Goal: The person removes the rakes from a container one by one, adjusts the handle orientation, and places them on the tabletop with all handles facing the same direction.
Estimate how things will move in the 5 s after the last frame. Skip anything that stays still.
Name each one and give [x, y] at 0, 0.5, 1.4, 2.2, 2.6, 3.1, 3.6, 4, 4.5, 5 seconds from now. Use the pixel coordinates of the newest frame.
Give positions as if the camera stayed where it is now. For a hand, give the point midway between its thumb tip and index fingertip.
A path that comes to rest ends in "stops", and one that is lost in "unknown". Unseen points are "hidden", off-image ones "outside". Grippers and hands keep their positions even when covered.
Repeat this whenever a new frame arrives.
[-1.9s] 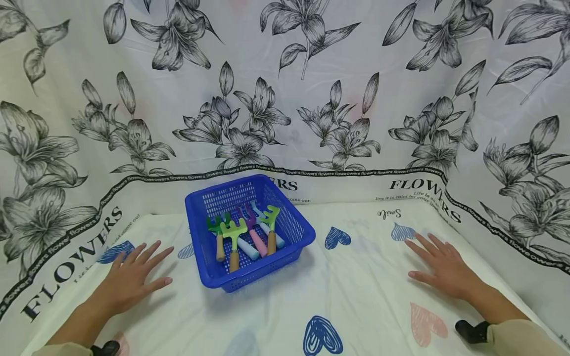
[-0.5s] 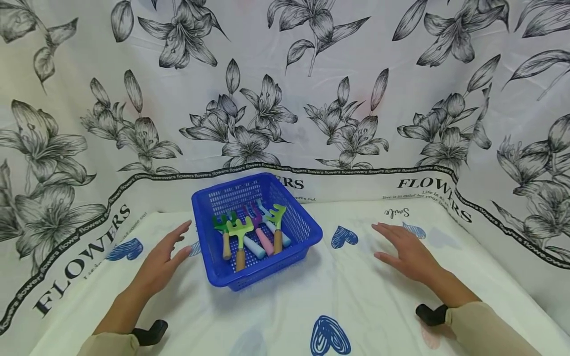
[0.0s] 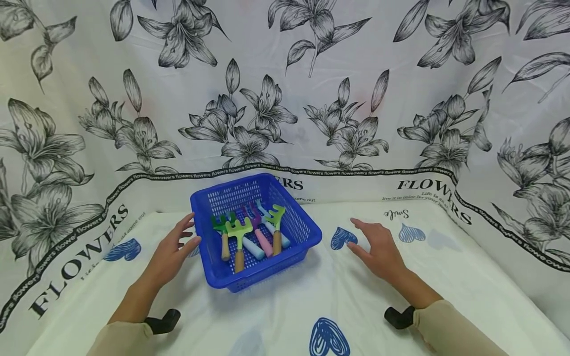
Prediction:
light green toy rake with wooden handle: [277, 227] [277, 227] [277, 227] [277, 227] [277, 227] [277, 227] [277, 227] [277, 227] [274, 218] [273, 216]
right hand: [344, 234] [321, 227] [296, 222] [272, 213] [259, 215] [254, 236] [255, 244] [255, 247] [255, 244] [256, 242]

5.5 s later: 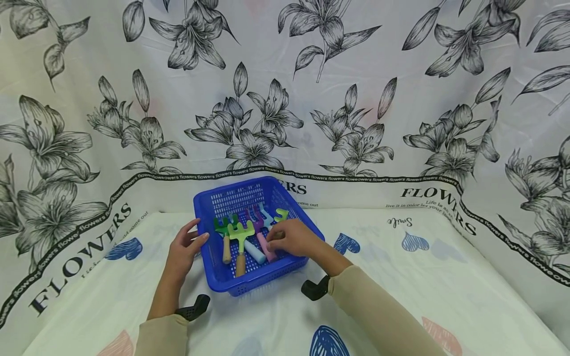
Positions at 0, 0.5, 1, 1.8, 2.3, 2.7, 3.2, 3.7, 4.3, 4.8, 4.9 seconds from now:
light green toy rake with wooden handle: [279, 221] [279, 221] [264, 238] [268, 238] [267, 237] [269, 230] [275, 223] [278, 218] [284, 217] [301, 209] [306, 207]
right hand: [260, 247] [259, 247] [260, 245] [250, 241] [243, 253] [242, 257] [244, 244] [252, 235] [276, 214] [302, 209] [307, 207]

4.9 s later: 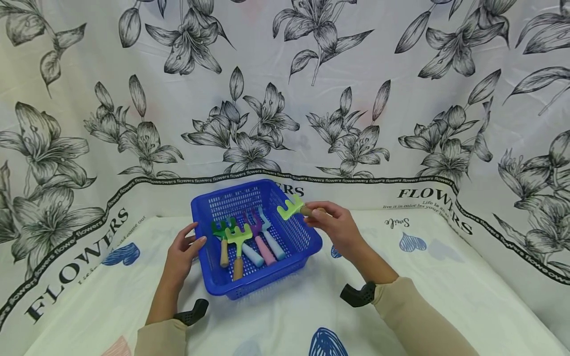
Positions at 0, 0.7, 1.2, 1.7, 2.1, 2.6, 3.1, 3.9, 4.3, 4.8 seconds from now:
light green toy rake with wooden handle: [302, 209] [325, 210] [333, 226] [331, 232] [329, 230] [325, 229] stops
right hand: [304, 209] [330, 206] [334, 219] [329, 229] [326, 239] [323, 244] [320, 243] stops

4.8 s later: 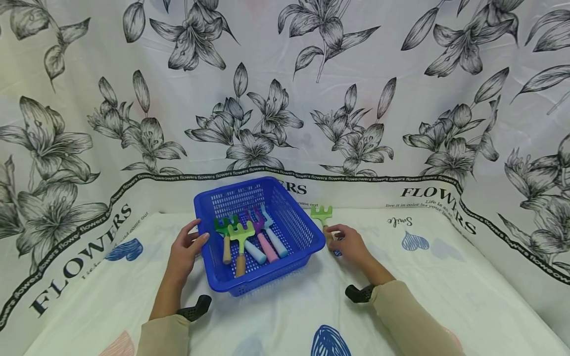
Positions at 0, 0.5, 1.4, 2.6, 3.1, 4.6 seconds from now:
right hand: [323, 238] [324, 224] [304, 199] [266, 220] [262, 235] [260, 236]

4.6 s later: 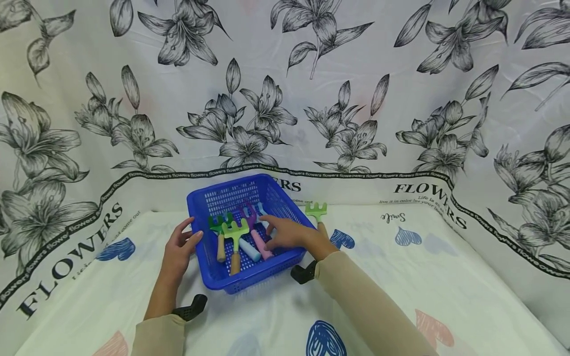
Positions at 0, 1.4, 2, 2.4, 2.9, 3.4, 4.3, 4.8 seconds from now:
light blue toy rake: [264, 222] [276, 212] [274, 208] [277, 205] [276, 204] [284, 201] [313, 184] [329, 197]
right hand: [254, 234] [269, 212] [276, 205] [284, 204] [290, 201] [300, 196] [334, 187] [350, 201]

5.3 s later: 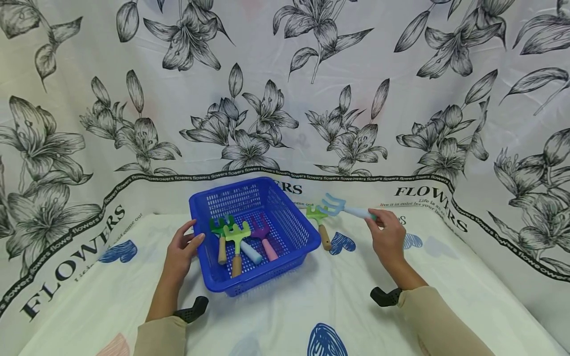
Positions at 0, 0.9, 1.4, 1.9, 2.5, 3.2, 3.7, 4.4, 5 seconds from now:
light blue toy rake: [347, 209] [355, 221] [349, 225] [344, 224] stops
right hand: [363, 214] [365, 233] [357, 244] [350, 245] [349, 247] [352, 242] [347, 231] [321, 214] [284, 209]

